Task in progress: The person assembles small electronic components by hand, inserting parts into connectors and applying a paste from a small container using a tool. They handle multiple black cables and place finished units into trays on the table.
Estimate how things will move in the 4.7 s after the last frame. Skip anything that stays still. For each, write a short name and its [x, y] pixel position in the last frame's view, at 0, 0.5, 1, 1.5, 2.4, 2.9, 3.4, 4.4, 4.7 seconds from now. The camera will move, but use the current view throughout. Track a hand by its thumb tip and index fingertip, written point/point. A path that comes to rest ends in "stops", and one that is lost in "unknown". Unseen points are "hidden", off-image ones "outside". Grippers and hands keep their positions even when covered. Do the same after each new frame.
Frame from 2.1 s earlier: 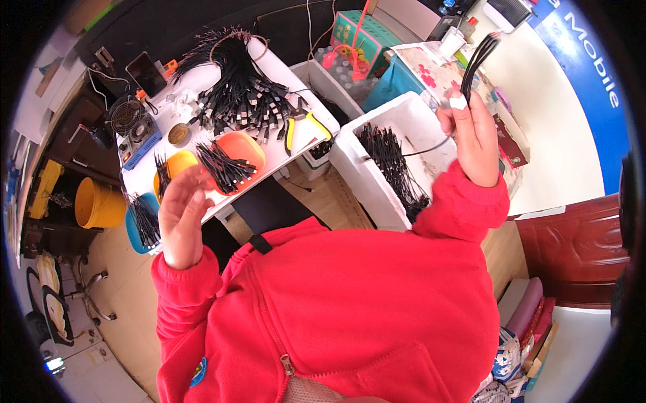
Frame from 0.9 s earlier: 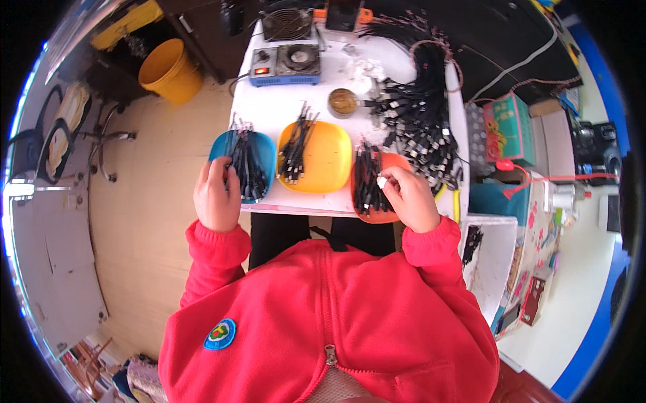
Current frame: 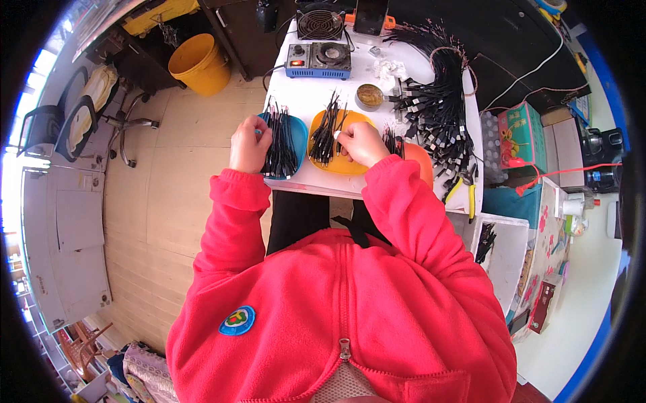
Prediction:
black multi-head cable assembly: hidden hidden hidden [304, 153] [346, 218] [360, 190] [358, 195] [368, 190] [364, 186]
left hand: [267, 130]/[263, 130] [272, 138]/[271, 128] [304, 141]/[300, 139] [294, 135]/[299, 130] [352, 185]/[359, 183] [358, 182]/[366, 185] [355, 189]/[363, 196] [367, 188]/[375, 189] [363, 183]/[371, 182]
right hand: [338, 136]/[343, 147] [338, 147]/[340, 152] [349, 153]/[350, 157] [344, 183]/[342, 180] [376, 206]/[378, 206] [374, 188]/[375, 181] [374, 187]/[372, 178] [406, 154]/[406, 154] [401, 153]/[403, 151]

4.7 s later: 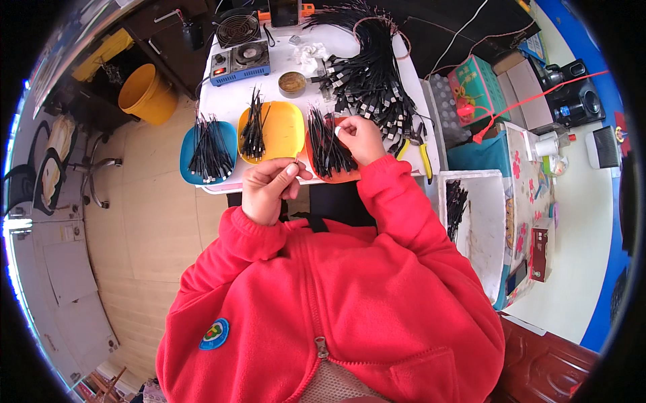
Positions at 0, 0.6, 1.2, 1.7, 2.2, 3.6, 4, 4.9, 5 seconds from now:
black multi-head cable assembly: [294, 169] [301, 179] [319, 174] [322, 171] [317, 186] [306, 171] [300, 165] [282, 177] [269, 179]
left hand: [291, 166]/[301, 164] [300, 145]/[310, 136] [313, 162]/[323, 151] [317, 166]/[329, 171] [313, 164]/[324, 173] [310, 167]/[317, 175] [301, 164]/[308, 171] [270, 164]/[290, 154] [247, 167]/[269, 154]
right hand: [338, 130]/[341, 129] [328, 156]/[333, 150] [319, 183]/[329, 179] [336, 164]/[334, 158] [335, 158]/[333, 156] [384, 64]/[384, 68] [382, 55]/[391, 61] [316, 209]/[325, 204] [296, 230]/[302, 223]

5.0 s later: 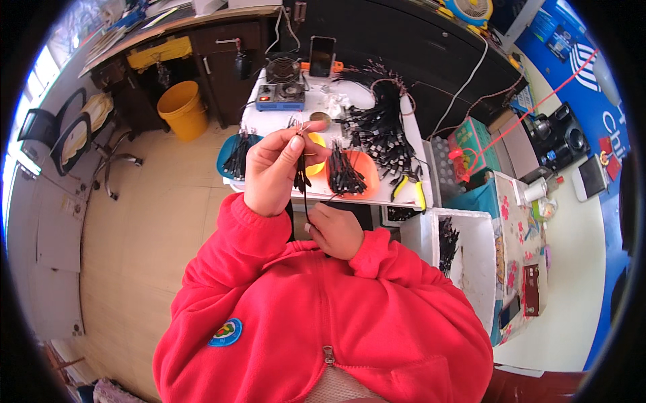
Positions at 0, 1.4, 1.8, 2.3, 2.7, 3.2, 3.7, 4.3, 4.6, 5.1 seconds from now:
black multi-head cable assembly: [302, 166] [291, 190] [302, 190] [309, 193] [318, 206] [322, 200] [317, 182] [310, 201] [320, 217] [324, 214]
left hand: [297, 141]/[313, 137] [284, 186]/[295, 185] [295, 193]/[306, 190] [302, 197]/[312, 195] [309, 209]/[321, 209] [315, 203]/[325, 207] [313, 185]/[321, 190] [306, 202]/[312, 210] [313, 217]/[319, 226] [314, 222]/[319, 211]
right hand: [309, 225]/[315, 220] [313, 191]/[316, 185] [313, 189]/[313, 185] [323, 193]/[320, 187] [328, 200]/[323, 195] [327, 187]/[319, 179] [319, 173]/[317, 162] [348, 177]/[342, 178] [334, 221]/[331, 204] [334, 219]/[334, 213]

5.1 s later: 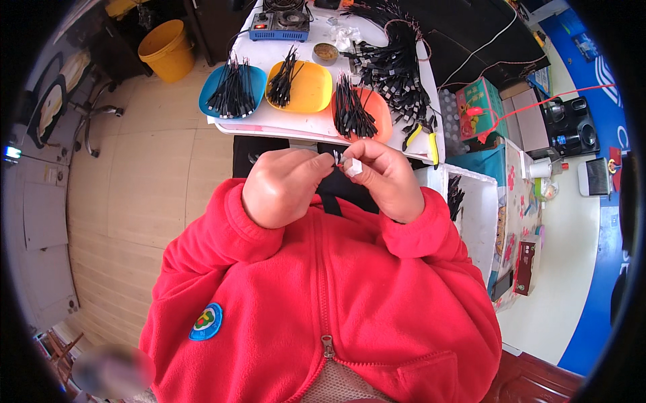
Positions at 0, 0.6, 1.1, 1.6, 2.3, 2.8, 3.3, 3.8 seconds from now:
black multi-head cable assembly: [335, 161] [337, 164] [331, 167] [322, 171] [328, 176] [325, 173] [329, 173] [337, 159]
left hand: [322, 171]/[330, 157] [326, 170]/[329, 167] [323, 169]/[330, 173] [310, 169]/[319, 168] [321, 174]/[327, 176] [316, 175]/[322, 174] [317, 171]/[327, 174] [327, 156]/[335, 158]
right hand: [348, 169]/[347, 162] [350, 165]/[344, 167] [346, 172]/[350, 162] [363, 162]/[365, 153] [342, 178]/[344, 167] [347, 176]/[348, 163] [341, 178]/[344, 163] [343, 161]/[347, 155]

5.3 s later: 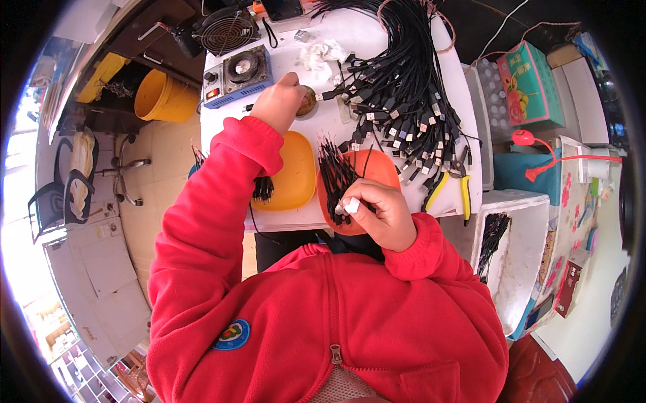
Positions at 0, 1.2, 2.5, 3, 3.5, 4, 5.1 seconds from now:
black multi-head cable assembly: [252, 214] [237, 210] [496, 340] [525, 256] hidden hidden hidden
left hand: [297, 100]/[298, 97] [230, 69]/[230, 65] [303, 267]/[316, 236] [320, 253]/[332, 243] [295, 241]/[307, 229] [272, 220]/[283, 200] [279, 221]/[286, 204]
right hand: [347, 204]/[346, 206] [339, 217]/[339, 217] [526, 335]/[508, 320] [523, 259]/[516, 256] [467, 196]/[465, 181] [368, 173]/[370, 168] [336, 62]/[324, 45]

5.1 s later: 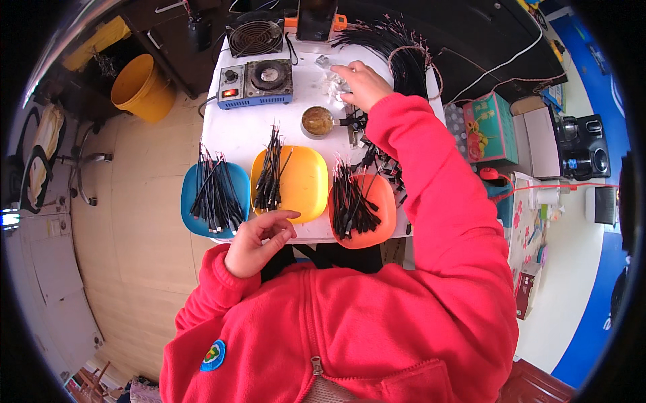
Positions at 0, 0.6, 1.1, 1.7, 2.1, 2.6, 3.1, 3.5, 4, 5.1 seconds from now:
crumpled white tissue: [338, 89] [297, 217] [265, 230] [263, 223] [274, 239] [279, 247] [282, 249] [281, 247] [282, 246] [289, 252]
left hand: [288, 233]/[295, 217] [301, 226]/[310, 211] [269, 232]/[271, 216] [271, 213]/[276, 221] [271, 234]/[278, 212] [276, 245]/[275, 239] [277, 249]/[279, 239] [281, 247]/[280, 240] [283, 248]/[286, 232] [276, 245]/[271, 244]
right hand: [346, 92]/[339, 75] [317, 235]/[307, 215] [387, 190]/[380, 175] [418, 184]/[416, 165] [334, 139]/[308, 99] [346, 104]/[329, 77] [378, 127]/[367, 125] [377, 124]/[369, 123] [345, 129]/[343, 112] [360, 132]/[347, 128]

